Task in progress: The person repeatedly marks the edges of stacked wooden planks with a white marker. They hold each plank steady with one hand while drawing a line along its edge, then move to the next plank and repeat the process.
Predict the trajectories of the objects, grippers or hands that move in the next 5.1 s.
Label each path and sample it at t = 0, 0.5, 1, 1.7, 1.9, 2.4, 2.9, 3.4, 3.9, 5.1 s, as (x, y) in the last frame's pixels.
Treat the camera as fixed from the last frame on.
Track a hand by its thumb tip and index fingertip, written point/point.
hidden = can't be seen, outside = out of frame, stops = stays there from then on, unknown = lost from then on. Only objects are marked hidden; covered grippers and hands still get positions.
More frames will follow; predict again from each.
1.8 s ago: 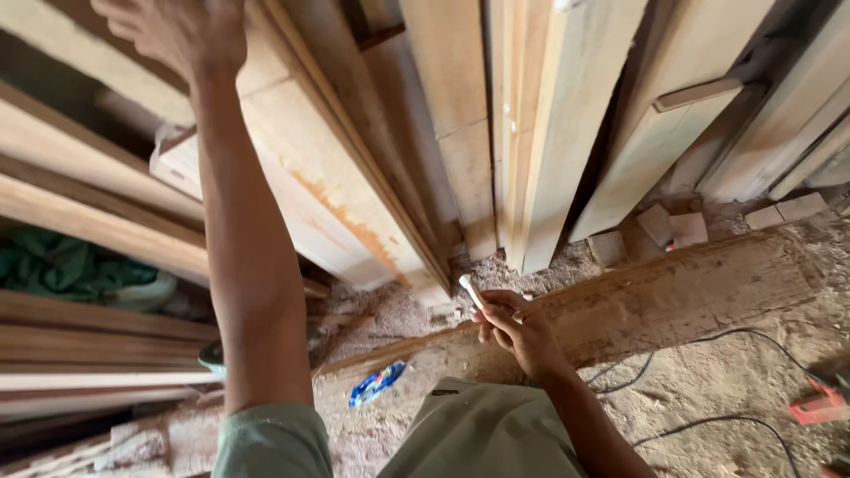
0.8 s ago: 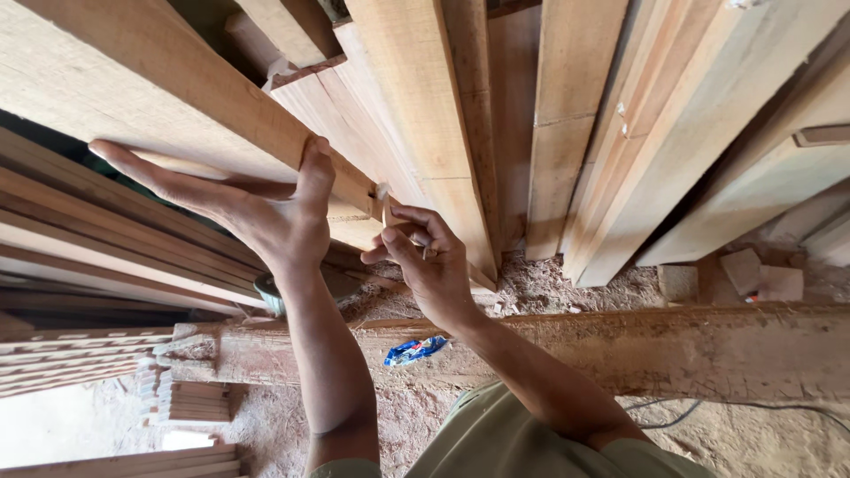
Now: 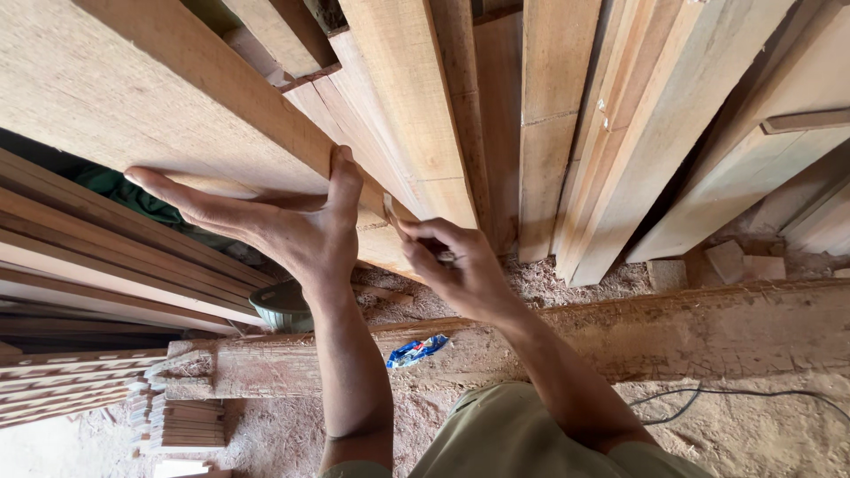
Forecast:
small wooden stick with white tip: (393, 216) (401, 205) (401, 220) (406, 208) (462, 200) (546, 242) (475, 252) (411, 206) (400, 207) (439, 231)
wide plank with orange stain: (212, 126) (219, 132) (211, 131) (220, 141) (233, 144) (260, 199) (355, 162) (348, 175) (274, 84) (294, 94)
left hand: (342, 165)/(177, 214) (341, 174)/(177, 218) (335, 170)/(169, 218) (352, 178)/(179, 221) (295, 221)/(168, 205) (292, 249)/(229, 248) (328, 96)/(198, 53) (318, 85)/(152, 95) (326, 65)/(157, 103) (357, 71)/(170, 105)
right hand: (412, 248)/(401, 231) (436, 217)/(416, 208) (440, 217)/(413, 210) (454, 213)/(422, 203) (488, 203)/(471, 196) (566, 250)/(548, 239) (502, 262)/(478, 254) (427, 224)/(418, 204) (394, 232)/(396, 219) (457, 237)/(443, 247)

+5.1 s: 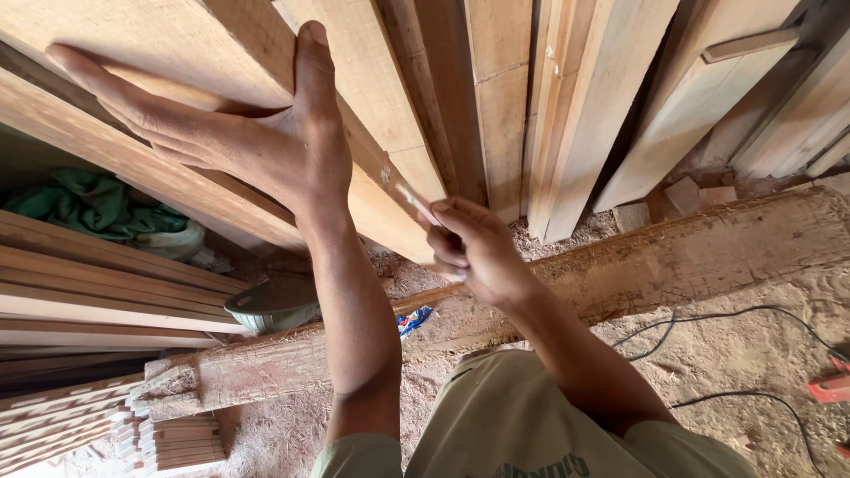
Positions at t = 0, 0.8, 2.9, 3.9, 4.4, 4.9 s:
small wooden stick with white tip: (420, 206) (419, 203) (695, 327) (709, 278) (538, 256) (441, 302)
wide plank with orange stain: (246, 73) (244, 62) (530, 48) (527, 159) stops
left hand: (308, 45)/(113, 101) (323, 60)/(140, 106) outside (526, 28)/(559, 17) (419, 353)/(402, 334) (428, 333)/(425, 318)
right hand: (439, 208)/(427, 221) (414, 223)/(410, 208) (693, 337)/(696, 336) (707, 296)/(707, 288) (548, 268)/(544, 258) (451, 303)/(449, 302)

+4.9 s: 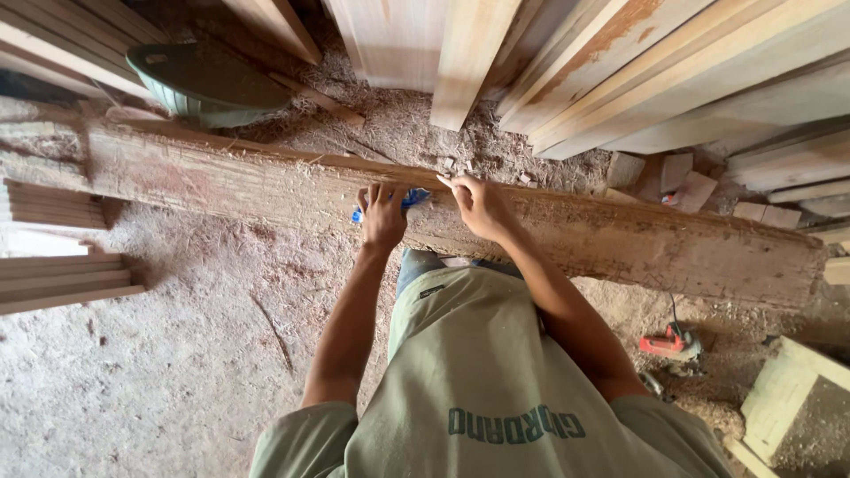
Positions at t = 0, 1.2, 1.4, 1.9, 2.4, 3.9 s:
small wooden stick with white tip: (446, 182) (489, 227) (483, 222) (541, 198) (601, 178) (526, 17)
blue plastic packet: (406, 200) (443, 219) (444, 222) (413, 212) (399, 228) (399, 228)
pale yellow plank: (471, 56) (471, 56) (471, 56) (471, 56) (471, 56) outside
left hand: (408, 204)/(411, 187) (451, 223)/(460, 208) (458, 216)/(465, 202) (418, 215)/(422, 189) (469, 161)/(450, 104) outside
right hand: (459, 188)/(453, 185) (505, 226)/(495, 225) (507, 222)/(490, 228) (570, 211)/(543, 200) (624, 199)/(603, 185) (528, 33)/(520, 31)

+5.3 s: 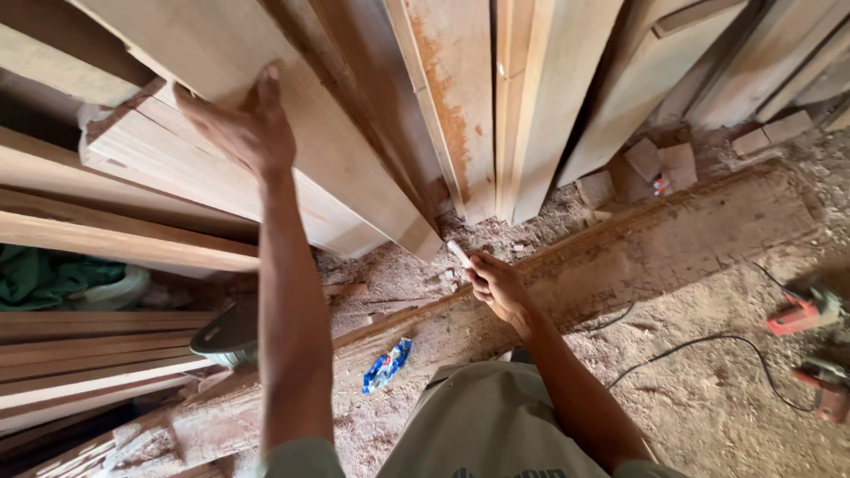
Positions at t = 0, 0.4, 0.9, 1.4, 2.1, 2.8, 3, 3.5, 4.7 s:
small wooden stick with white tip: (461, 255) (459, 234) (425, 201) (418, 191) (421, 186) (573, 280) (631, 317) (646, 296) (666, 276)
pale yellow plank: (312, 133) (375, 129) (393, 136) (329, 43) (325, 43) (315, 124) (285, 216) (321, 207) (447, 183)
left hand: (272, 64)/(173, 71) (304, 51)/(223, 46) (323, 52)/(241, 30) (344, 46)/(255, 16) (343, 30)/(257, 17) (286, 116)/(250, 86) (263, 257)/(220, 232) (339, 237)/(278, 250) (488, 172)/(470, 154)
right hand: (475, 257)/(466, 261) (467, 246)/(467, 254) (427, 209)/(419, 204) (412, 202)/(411, 200) (423, 204)/(419, 207) (571, 296)/(573, 285) (631, 322)/(629, 319) (646, 306)/(645, 298) (667, 293)/(664, 286)

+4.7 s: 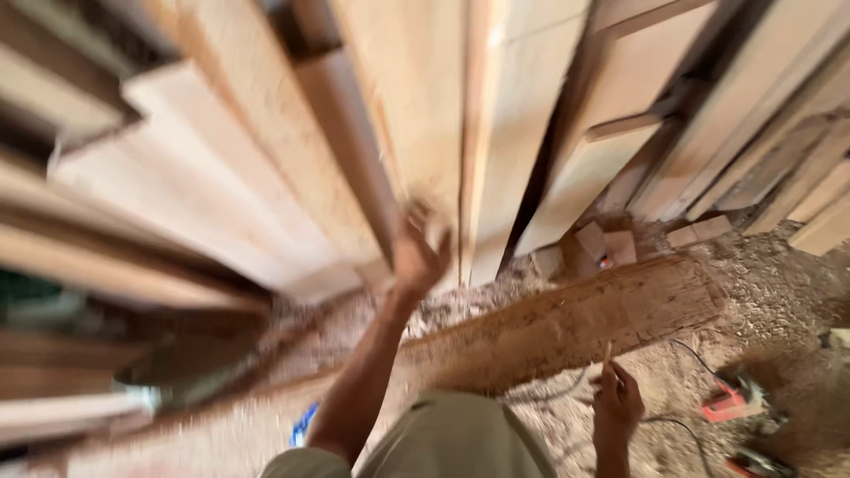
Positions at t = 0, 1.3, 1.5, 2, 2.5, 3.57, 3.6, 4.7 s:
small wooden stick with white tip: (608, 356) (319, 367) (309, 379) (304, 383) (319, 385) (413, 302) (416, 300) (334, 228)
blue plastic packet: (304, 425) (303, 394) (299, 391) (286, 393) (282, 396) (339, 394) stops
rough brownish plank: (272, 139) (272, 139) (272, 139) (272, 139) (272, 139) (272, 139) (272, 139) (199, 189)
left hand: (448, 233)/(432, 213) (322, 396)/(320, 386) (318, 394)/(315, 382) (302, 391)/(306, 377) (296, 379)/(294, 373) (361, 340)/(333, 307) (352, 306)/(328, 282) (119, 167)/outside
right hand: (608, 373)/(606, 366) (329, 358)/(332, 360) (319, 367)/(322, 366) (311, 374)/(313, 373) (334, 372)/(328, 386) (435, 305)/(421, 308) (438, 303)/(424, 306) (350, 236)/(338, 233)

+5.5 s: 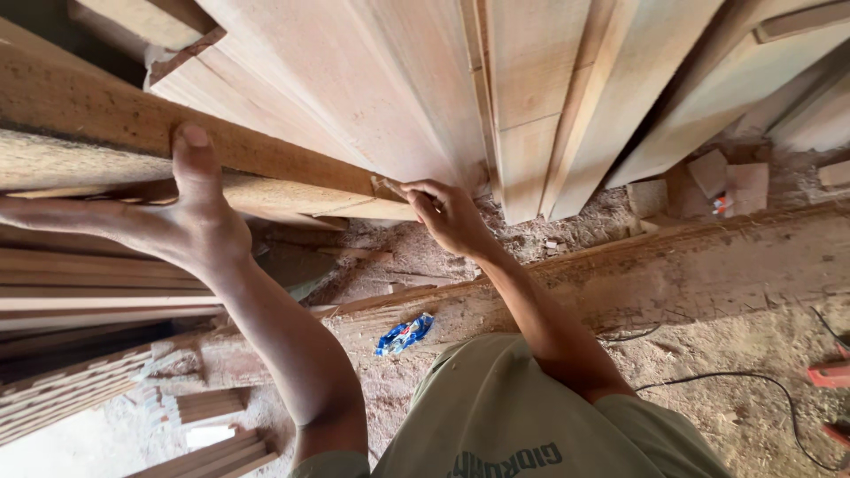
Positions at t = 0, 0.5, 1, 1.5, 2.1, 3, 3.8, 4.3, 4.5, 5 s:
small wooden stick with white tip: (392, 186) (394, 194) (402, 197) (482, 221) (499, 222) (505, 235) (426, 300) (421, 336) (414, 346) (418, 347)
rough brownish plank: (232, 159) (232, 174) (214, 173) (216, 163) (382, 105) hidden (427, 191) stops
left hand: (198, 168)/(37, 220) (206, 173)/(40, 237) (224, 174)/(35, 242) (212, 200)/(149, 188) outside unknown
right hand: (414, 199)/(405, 193) (416, 208)/(403, 199) (419, 195)/(406, 192) (503, 214)/(486, 216) (519, 226)/(501, 220) (523, 247)/(505, 235) (439, 302)/(433, 300) (438, 334)/(430, 330) (429, 345)/(421, 336) (429, 346)/(424, 342)

